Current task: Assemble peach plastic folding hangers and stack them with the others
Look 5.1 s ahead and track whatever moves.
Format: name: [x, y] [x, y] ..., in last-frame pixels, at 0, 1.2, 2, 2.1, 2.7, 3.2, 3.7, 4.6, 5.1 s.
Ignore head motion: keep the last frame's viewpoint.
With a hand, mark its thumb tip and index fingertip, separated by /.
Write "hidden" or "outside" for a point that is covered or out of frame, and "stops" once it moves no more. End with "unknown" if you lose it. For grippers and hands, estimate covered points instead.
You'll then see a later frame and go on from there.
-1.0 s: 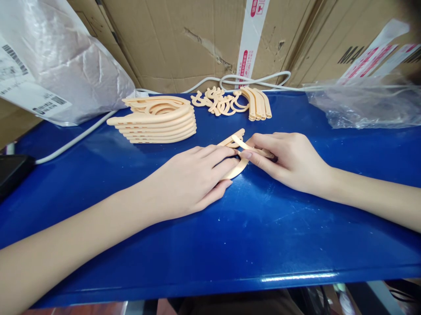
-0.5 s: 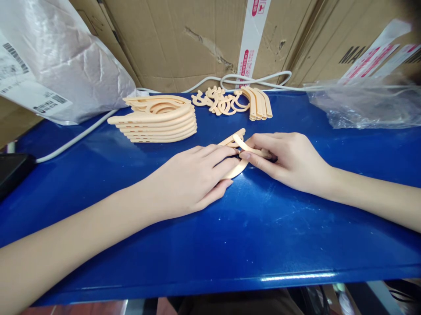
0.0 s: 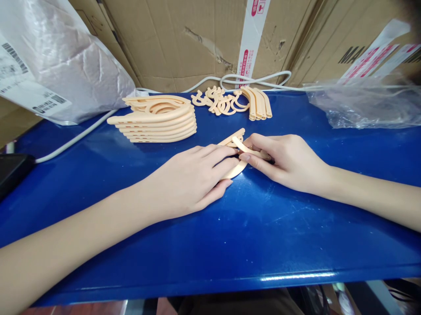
peach plastic hanger body: [230, 158] [229, 159] [228, 159] [228, 159] [227, 159] [226, 159] [224, 162] [227, 167] [226, 169]
short curved peach hanger arm: [252, 151] [250, 154] [249, 154] [249, 154] [249, 157] [251, 154] [254, 150] [252, 163] [257, 147]
left hand: [231, 180]/[241, 165] [231, 180]/[241, 165] [229, 181]/[238, 165] [229, 181]/[238, 165] [228, 182]/[235, 169] [223, 173]/[221, 168] [222, 175]/[217, 171] [233, 188]/[223, 185] [234, 188]/[223, 185]
right hand: [243, 158]/[250, 159] [243, 160]/[245, 157] [242, 162]/[243, 157] [242, 161]/[243, 157] [242, 164]/[244, 161] [243, 161]/[247, 158] [243, 154]/[249, 153] [243, 170]/[260, 172] [253, 152]/[244, 156]

